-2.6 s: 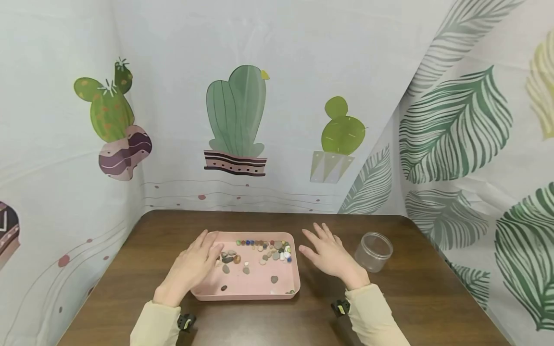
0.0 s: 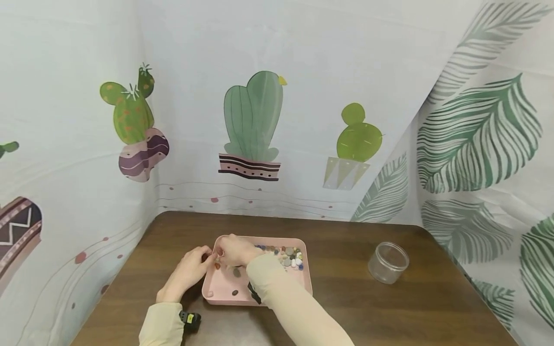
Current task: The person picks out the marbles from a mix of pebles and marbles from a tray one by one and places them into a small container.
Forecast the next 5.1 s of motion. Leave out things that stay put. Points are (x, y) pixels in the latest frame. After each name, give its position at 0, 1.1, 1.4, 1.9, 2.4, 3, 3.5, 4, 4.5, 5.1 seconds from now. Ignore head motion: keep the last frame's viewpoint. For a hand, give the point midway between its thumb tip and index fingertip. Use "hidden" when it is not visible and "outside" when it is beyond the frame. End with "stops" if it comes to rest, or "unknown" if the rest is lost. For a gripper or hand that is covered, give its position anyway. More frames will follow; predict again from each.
clear glass marble: hidden (227, 250) (236, 243) (280, 235) (331, 236) (379, 237) hidden hidden hidden hidden
right hand: (221, 259) (229, 258) (238, 249) (281, 239) (333, 238) (380, 240) (393, 247) (393, 253) (392, 254) (392, 249)

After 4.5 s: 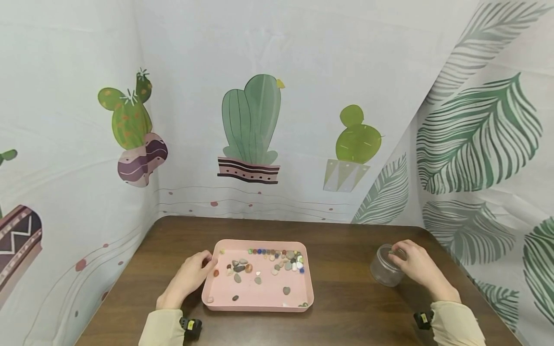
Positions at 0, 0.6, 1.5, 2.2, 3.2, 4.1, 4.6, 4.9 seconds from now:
yellow-green marble: (299, 259) (299, 259) (299, 259) (299, 259) hidden (310, 254) (328, 251) (350, 247)
right hand: (394, 256) (394, 250) (334, 249) (306, 259) (305, 261) (312, 256) (331, 253) (353, 249)

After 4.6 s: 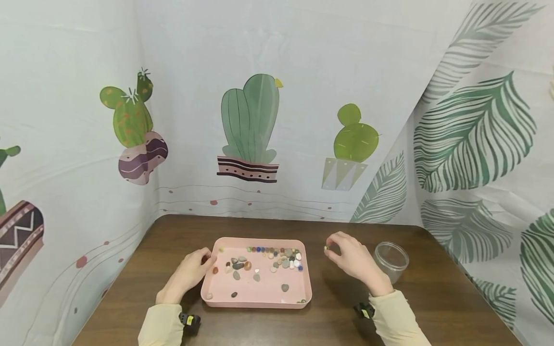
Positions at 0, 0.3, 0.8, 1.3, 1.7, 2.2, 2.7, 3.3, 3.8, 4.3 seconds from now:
yellow-green marble: (326, 248) (348, 244) (377, 242) hidden hidden hidden hidden hidden hidden hidden
right hand: (328, 250) (350, 247) (379, 245) (393, 249) (394, 254) (394, 256) (393, 252) (366, 240) (317, 255) (304, 265)

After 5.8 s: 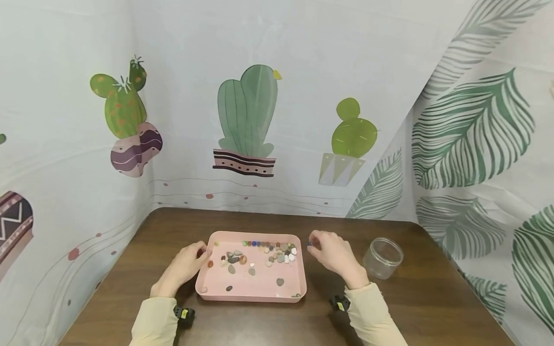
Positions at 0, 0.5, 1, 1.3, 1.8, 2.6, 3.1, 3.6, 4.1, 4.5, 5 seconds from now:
blue marble: (310, 244) (345, 240) (385, 242) (391, 247) hidden hidden hidden hidden hidden hidden hidden
right hand: (312, 247) (347, 241) (389, 242) (396, 247) (392, 252) (389, 250) (390, 238) (352, 239) (302, 276) (297, 290) (297, 297)

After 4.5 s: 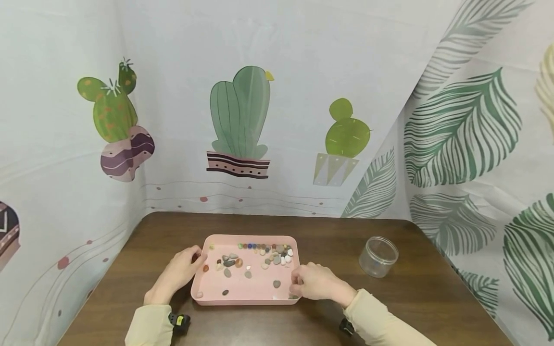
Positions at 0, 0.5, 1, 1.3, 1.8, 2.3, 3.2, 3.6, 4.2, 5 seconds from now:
green glass marble: hidden hidden hidden hidden hidden (301, 267) (356, 243) (374, 243) hidden hidden
right hand: (294, 292) (294, 298) (295, 295) (295, 293) (298, 285) (301, 272) (359, 244) (378, 243) (383, 250) (381, 245)

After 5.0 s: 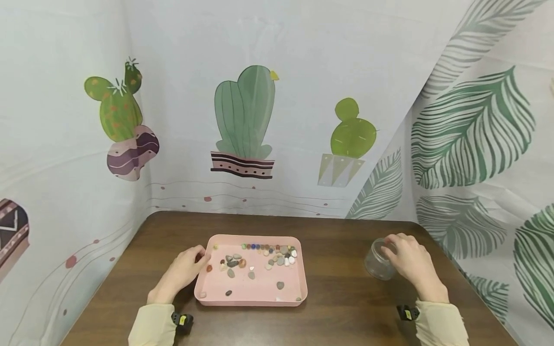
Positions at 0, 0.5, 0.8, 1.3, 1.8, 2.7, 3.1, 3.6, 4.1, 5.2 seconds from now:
pale green glass marble: (299, 299) (299, 299) (299, 299) hidden hidden (302, 275) (306, 265) (331, 246) (367, 239) hidden
right hand: (386, 247) (342, 257) (315, 274) (302, 292) (300, 297) (302, 278) (308, 268) (333, 249) (370, 240) (392, 249)

